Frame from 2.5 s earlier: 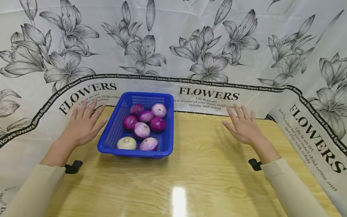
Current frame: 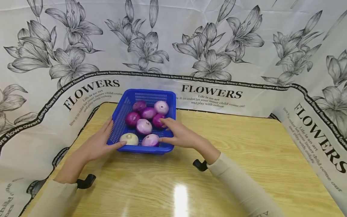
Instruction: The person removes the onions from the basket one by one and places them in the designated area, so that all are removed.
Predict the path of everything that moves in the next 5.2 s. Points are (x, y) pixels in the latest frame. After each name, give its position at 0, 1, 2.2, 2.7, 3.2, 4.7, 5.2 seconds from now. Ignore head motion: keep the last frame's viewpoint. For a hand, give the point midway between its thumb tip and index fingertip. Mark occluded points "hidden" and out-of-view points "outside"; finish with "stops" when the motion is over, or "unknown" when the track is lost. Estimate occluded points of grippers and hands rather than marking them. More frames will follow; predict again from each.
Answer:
light purple onion: (151, 140) (149, 141) (162, 122) (176, 116) (186, 113) stops
right hand: (164, 130) (154, 143) (168, 122) (181, 116) (191, 112) (194, 110) (195, 111)

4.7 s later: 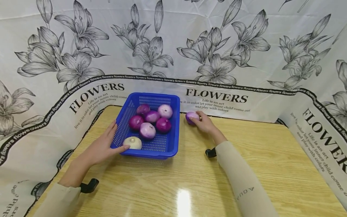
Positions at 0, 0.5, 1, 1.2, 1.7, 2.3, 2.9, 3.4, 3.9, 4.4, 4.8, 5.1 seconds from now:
right hand: (198, 114) (199, 115) (202, 115) (203, 116) (200, 120) (182, 127) (164, 134) (148, 139) (140, 141) (138, 142) stops

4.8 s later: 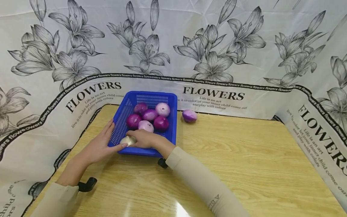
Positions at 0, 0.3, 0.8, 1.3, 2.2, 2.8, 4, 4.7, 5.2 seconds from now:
cream-white onion: (129, 141) (130, 141) (132, 136) (140, 132) (164, 121) (180, 119) (207, 117) stops
right hand: (133, 141) (133, 141) (137, 135) (145, 131) (169, 119) (185, 118) (211, 115) stops

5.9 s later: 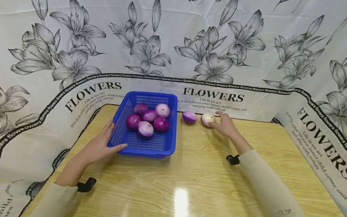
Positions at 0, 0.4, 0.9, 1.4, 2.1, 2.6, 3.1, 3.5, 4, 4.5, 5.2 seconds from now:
right hand: (217, 117) (218, 117) (204, 121) (188, 123) (165, 128) (152, 129) (147, 128) (146, 130) (146, 133) (148, 135) (147, 126)

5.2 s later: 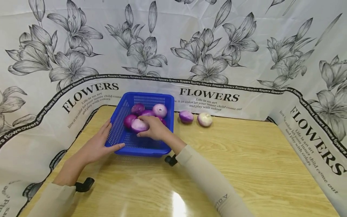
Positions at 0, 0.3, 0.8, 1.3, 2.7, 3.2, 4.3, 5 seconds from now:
purple and white onion: (140, 125) (146, 123) (158, 120) (174, 116) (212, 118) (223, 118) stops
right hand: (144, 126) (149, 124) (160, 121) (176, 117) (216, 117) (224, 118) (227, 118) (228, 118)

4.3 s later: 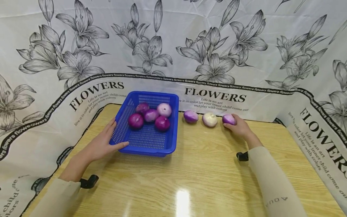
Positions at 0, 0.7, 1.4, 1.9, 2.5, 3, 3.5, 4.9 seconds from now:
right hand: (233, 118) (234, 119) (240, 122) (235, 124) (214, 125) (190, 126) (170, 122) (162, 128)

